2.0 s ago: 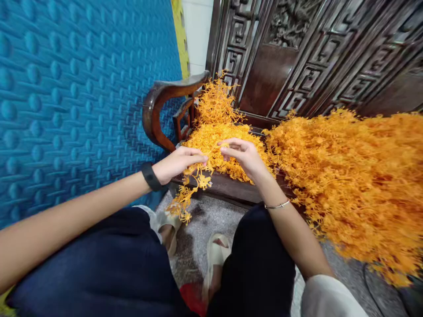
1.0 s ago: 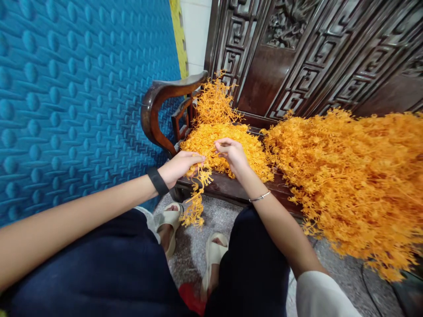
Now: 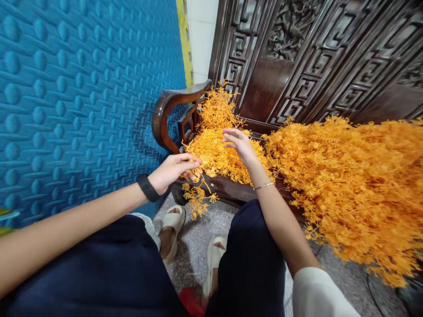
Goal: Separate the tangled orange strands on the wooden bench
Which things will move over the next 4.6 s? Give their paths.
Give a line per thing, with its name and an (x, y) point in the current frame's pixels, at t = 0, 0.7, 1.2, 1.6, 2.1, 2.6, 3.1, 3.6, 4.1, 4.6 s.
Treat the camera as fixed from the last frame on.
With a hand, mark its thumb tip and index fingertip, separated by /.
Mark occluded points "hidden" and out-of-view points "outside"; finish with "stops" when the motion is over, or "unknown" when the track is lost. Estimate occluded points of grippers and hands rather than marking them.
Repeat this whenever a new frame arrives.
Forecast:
branching orange plastic sprig: (197, 188) (200, 186) (199, 180) (200, 182) (200, 181) (199, 179) (195, 175) (206, 185) (192, 180) (195, 182)
left hand: (204, 164)/(203, 166) (214, 154)/(204, 166) (207, 151)/(205, 163) (206, 151)/(207, 159) (203, 153)/(202, 155) (207, 154)/(208, 161) (203, 146)/(204, 151) (212, 155)/(213, 162) (199, 152)/(203, 157) (199, 148)/(204, 155)
right hand: (225, 134)/(223, 131) (210, 148)/(214, 149) (251, 132)/(251, 134) (236, 134)/(242, 125) (213, 153)/(209, 149) (207, 150)/(210, 152) (204, 137)/(205, 141) (241, 126)/(242, 129) (224, 133)/(225, 135) (197, 160)/(198, 159)

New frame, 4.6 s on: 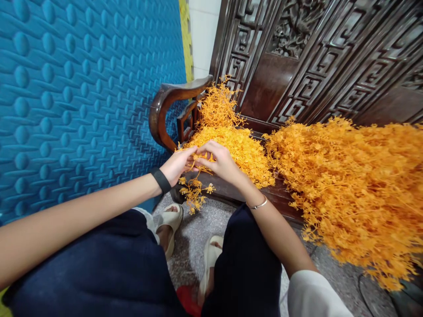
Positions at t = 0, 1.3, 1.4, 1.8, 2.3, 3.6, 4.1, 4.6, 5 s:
branching orange plastic sprig: (194, 182) (203, 181) (210, 183) (200, 183) (195, 180) (198, 177) (190, 173) stops
left hand: (199, 147)/(204, 155) (205, 150)/(205, 161) (209, 150)/(209, 161) (201, 150)/(206, 154) (202, 151)/(199, 151) (206, 142)/(187, 157) (194, 128)/(173, 150) (205, 147)/(198, 142) (201, 146)/(199, 154)
right hand: (197, 159)/(198, 158) (233, 130)/(233, 133) (243, 125)/(243, 128) (235, 133)/(238, 124) (200, 162)/(202, 161) (210, 141)/(213, 141) (206, 144)/(203, 146) (201, 151)/(206, 150) (201, 150)/(202, 149)

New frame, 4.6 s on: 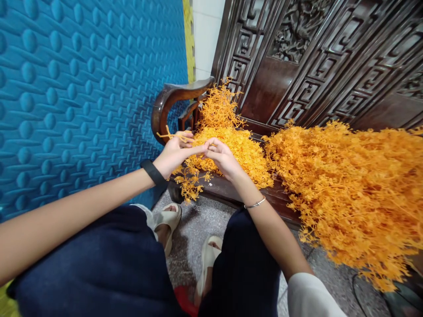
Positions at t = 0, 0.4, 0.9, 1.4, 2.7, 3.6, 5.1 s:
branching orange plastic sprig: (188, 173) (190, 175) (181, 176) (182, 179) (188, 177) (192, 166) (198, 160)
left hand: (205, 147)/(199, 142) (201, 146)/(200, 153) (201, 148)/(196, 151) (199, 144)/(198, 154) (195, 131)/(205, 142) (203, 138)/(200, 142) unknown
right hand: (201, 151)/(206, 149) (202, 149)/(202, 149) (201, 145)/(206, 146) (246, 132)/(250, 131) (203, 170)/(203, 171) (205, 161)/(208, 161) (206, 138)/(211, 140)

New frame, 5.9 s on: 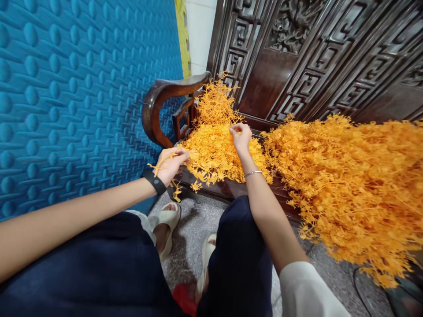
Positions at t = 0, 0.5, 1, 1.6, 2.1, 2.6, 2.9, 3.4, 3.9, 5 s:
branching orange plastic sprig: (188, 167) (186, 160) (194, 152) (246, 134) (238, 172) (188, 184) (191, 183) (197, 185) (185, 175) (180, 175)
left hand: (194, 154)/(188, 161) (184, 148)/(182, 152) (191, 158)/(195, 145) (167, 151)/(177, 120) (190, 168)/(205, 153) (205, 171)/(202, 174) (203, 160)/(198, 169) (207, 163)/(206, 170) (195, 149)/(195, 153) (192, 152)/(192, 156)
right hand: (232, 130)/(231, 129) (224, 138)/(209, 141) (239, 135)/(234, 137) (271, 128)/(265, 132) (239, 139)/(228, 149) (197, 162)/(206, 162) (198, 152)/(209, 155) (238, 128)/(241, 131) (224, 133)/(226, 128) (235, 129)/(236, 130)

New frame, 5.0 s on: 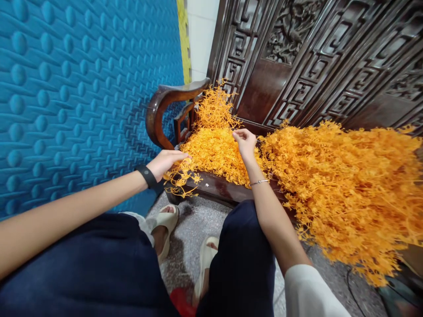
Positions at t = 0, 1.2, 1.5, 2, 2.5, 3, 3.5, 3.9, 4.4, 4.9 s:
left hand: (194, 155)/(193, 158) (205, 149)/(193, 157) (204, 144)/(195, 150) (204, 153)/(192, 158) (198, 161)/(194, 162) (196, 150)/(192, 151) (195, 145)/(189, 148) (204, 158)/(200, 161) (204, 165)/(188, 170) (204, 156)/(197, 166)
right hand: (234, 134)/(235, 134) (203, 142)/(210, 142) (204, 135)/(211, 135) (231, 128)/(234, 130) (220, 135)/(221, 130) (195, 153)/(199, 151) (205, 135)/(210, 137) (222, 133)/(226, 129) (205, 141)/(203, 141) (198, 149)/(203, 148)

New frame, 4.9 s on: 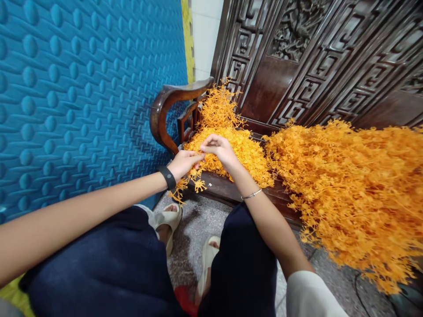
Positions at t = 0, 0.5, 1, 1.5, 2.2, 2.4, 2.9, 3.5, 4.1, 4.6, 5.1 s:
branching orange plastic sprig: (190, 179) (196, 172) (203, 181) (190, 171) (187, 172) (191, 173) (191, 181) (185, 174) (187, 175) (188, 168) (190, 178)
left hand: (207, 155)/(200, 166) (211, 144)/(209, 152) (219, 160)/(216, 169) (201, 145)/(197, 148) (202, 153)/(196, 152) (202, 154)/(199, 157) (206, 159)/(203, 160) (198, 153)/(191, 152) (202, 163)/(184, 156) (200, 151)/(185, 147) (204, 168)/(194, 163)
right hand: (201, 148)/(206, 147) (213, 137)/(218, 139) (232, 130)/(233, 127) (209, 138)/(205, 146) (202, 150)/(203, 147) (204, 150)/(204, 150) (224, 143)/(229, 142) (221, 136)/(227, 127) (201, 153)/(207, 152) (201, 142)/(206, 144) (227, 130)/(230, 129)

